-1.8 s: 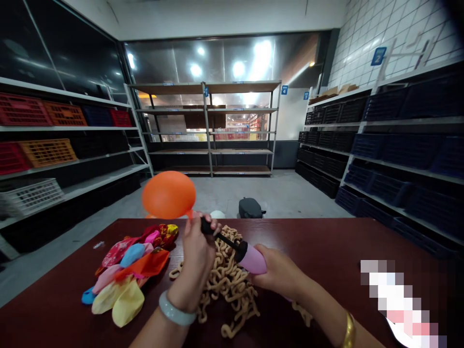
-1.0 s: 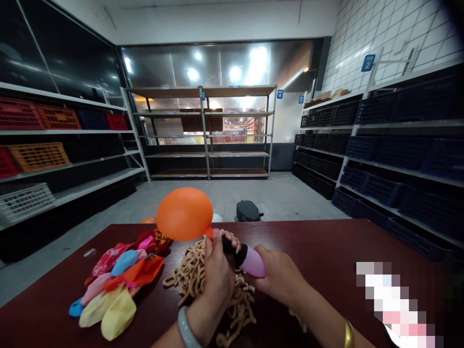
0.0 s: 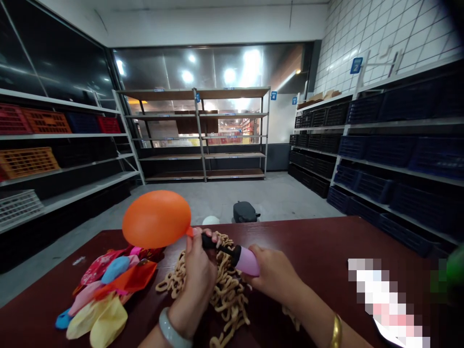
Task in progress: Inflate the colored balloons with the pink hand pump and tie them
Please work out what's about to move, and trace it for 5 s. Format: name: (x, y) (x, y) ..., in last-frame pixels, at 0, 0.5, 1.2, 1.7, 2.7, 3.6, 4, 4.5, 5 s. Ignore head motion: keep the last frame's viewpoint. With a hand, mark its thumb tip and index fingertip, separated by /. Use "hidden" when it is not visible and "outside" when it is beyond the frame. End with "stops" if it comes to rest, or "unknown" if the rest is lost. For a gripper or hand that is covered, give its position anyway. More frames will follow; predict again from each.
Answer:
orange balloon with cartoon print: (157, 219) (163, 215) (160, 214) (155, 210) (172, 221) (150, 209) (167, 218) (104, 209) (157, 204)
left hand: (202, 228)/(201, 234) (201, 225)/(200, 232) (202, 227)/(203, 233) (196, 223)/(195, 230) (213, 232)/(217, 239) (199, 223)/(197, 228) (215, 231)/(216, 238) (168, 213)/(166, 220) (206, 224)/(204, 231)

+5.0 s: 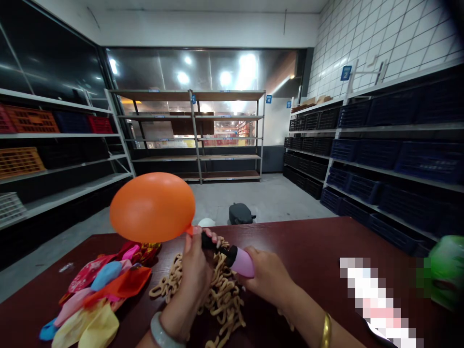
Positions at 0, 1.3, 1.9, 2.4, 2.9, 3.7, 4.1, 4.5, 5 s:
orange balloon with cartoon print: (153, 207) (158, 212) (123, 209) (133, 217) (151, 223) (137, 219) (146, 210) (106, 217) (132, 220)
left hand: (202, 226)/(200, 233) (205, 231)/(206, 237) (178, 221)/(177, 227) (187, 224)/(187, 230) (205, 230)/(207, 236) (195, 225)/(194, 231) (208, 232)/(210, 239) (167, 219)/(168, 224) (197, 224)/(196, 230)

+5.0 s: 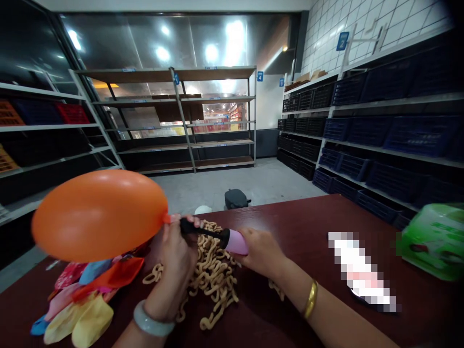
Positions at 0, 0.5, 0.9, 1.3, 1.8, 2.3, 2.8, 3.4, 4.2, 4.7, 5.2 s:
orange balloon with cartoon print: (101, 216) (122, 219) (57, 208) (118, 227) (109, 216) (86, 226) (127, 203) (68, 240) (139, 233) (157, 201) (127, 195)
pink hand pump: (235, 242) (225, 248) (226, 247) (228, 247) (223, 250) (228, 247) (225, 248) (228, 248) (229, 248) (232, 253) (267, 232)
left hand: (181, 214)/(182, 220) (189, 220)/(192, 228) (142, 212)/(146, 219) (184, 220)/(188, 225) (170, 217)/(174, 224) (151, 214)/(158, 219) (193, 222)/(197, 227) (157, 213)/(161, 219) (194, 221)/(199, 225) (194, 221)/(198, 224) (173, 217)/(172, 227)
right hand: (234, 253)/(240, 238) (229, 257)/(232, 243) (234, 255)/(237, 241) (234, 255)/(237, 241) (231, 257)/(234, 244) (238, 252)/(240, 237) (229, 258)/(233, 241) (235, 256)/(238, 238) (231, 257)/(226, 227) (235, 255)/(223, 236) (267, 235)/(258, 218)

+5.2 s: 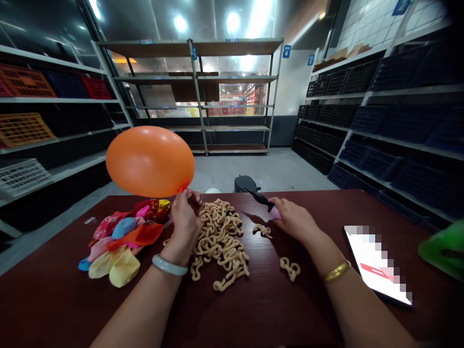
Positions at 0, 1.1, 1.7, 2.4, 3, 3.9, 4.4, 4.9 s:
orange balloon with cartoon print: (150, 162) (209, 162) (232, 161) (255, 185) (237, 175) (243, 159) (227, 171) (234, 171)
pink hand pump: (280, 215) (300, 224) stops
short tan cord tie: (262, 230) (254, 215) (253, 219) (245, 221) (238, 206) (226, 205) (226, 203) (224, 215)
left hand: (190, 189)/(190, 198) (218, 191)/(216, 196) (230, 203)/(227, 213) (246, 211)/(244, 216) (243, 209)/(241, 214) (228, 201)/(226, 212) (226, 197)/(223, 207) (234, 206)/(235, 207)
right hand: (278, 218)/(271, 202) (260, 209)/(257, 214) (261, 213)/(257, 220) (249, 220)/(247, 225) (235, 194)/(230, 199) (221, 208)/(216, 210) (235, 201)/(236, 206) (233, 213)/(226, 213)

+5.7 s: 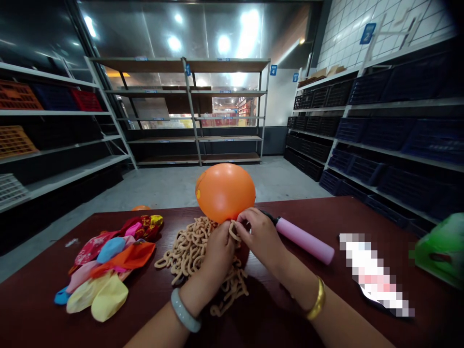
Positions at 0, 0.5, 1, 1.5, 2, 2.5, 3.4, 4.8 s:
orange balloon with cartoon print: (225, 192) (225, 183) (230, 187) (222, 185) (224, 182) (219, 182) (234, 187) (221, 181)

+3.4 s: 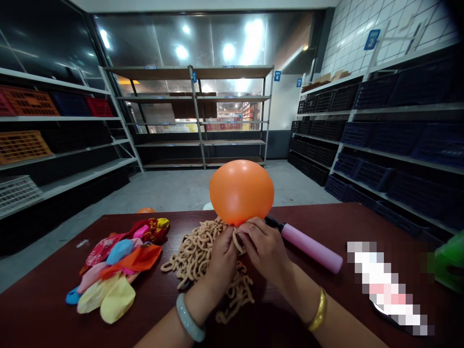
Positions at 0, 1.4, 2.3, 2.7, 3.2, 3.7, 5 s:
orange balloon with cartoon print: (241, 192) (229, 186) (225, 184) (221, 195) (222, 189) (228, 189) (163, 210)
short tan cord tie: (237, 240) (240, 237) (248, 237) (256, 242) (245, 232) (239, 226) hidden
left hand: (242, 233)/(247, 234) (240, 233)/(245, 240) (244, 229)/(247, 236) (254, 233)/(249, 249) (243, 227)/(243, 238) (237, 226)/(243, 242) (205, 230)/(218, 236)
right hand: (244, 234)/(237, 234) (244, 227)/(247, 229) (248, 226)/(248, 222) (256, 218)/(256, 215) (243, 226)/(242, 227) (247, 219)/(248, 217) unknown

